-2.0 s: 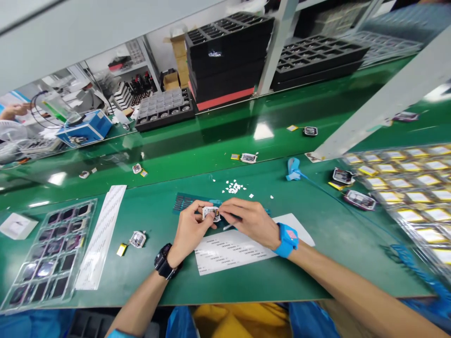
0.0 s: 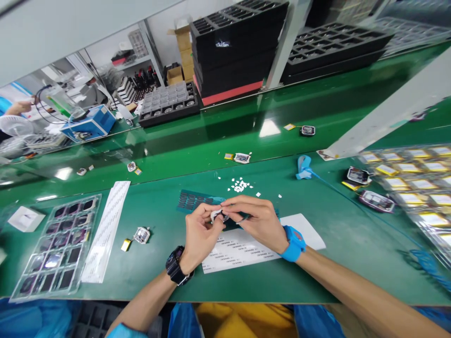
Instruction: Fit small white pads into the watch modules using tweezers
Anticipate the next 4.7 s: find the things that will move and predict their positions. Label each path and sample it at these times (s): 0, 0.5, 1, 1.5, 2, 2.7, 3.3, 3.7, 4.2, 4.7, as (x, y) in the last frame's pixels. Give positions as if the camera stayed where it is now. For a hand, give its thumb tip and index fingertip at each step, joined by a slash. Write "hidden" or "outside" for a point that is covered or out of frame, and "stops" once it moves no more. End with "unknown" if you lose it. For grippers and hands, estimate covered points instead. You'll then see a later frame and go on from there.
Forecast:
metal tweezers: (242, 220) (253, 206) (250, 207) (235, 227) (244, 223) (256, 217) (252, 215) (275, 213) (274, 228) (275, 235)
left hand: (226, 214)/(222, 210) (226, 213)/(221, 213) (227, 215)/(222, 216) (226, 213)/(226, 210) (230, 216)/(225, 200) (228, 212)/(224, 213) (231, 212)/(224, 216) (228, 213)/(219, 205) stops
right hand: (226, 210)/(221, 214) (223, 214)/(220, 210) (225, 215)/(227, 220) (227, 212)/(222, 217) (227, 209)/(226, 212) (239, 233)/(242, 230) (240, 230)/(244, 227) (249, 214)/(251, 214) (242, 222)/(248, 224) (239, 223)/(245, 227)

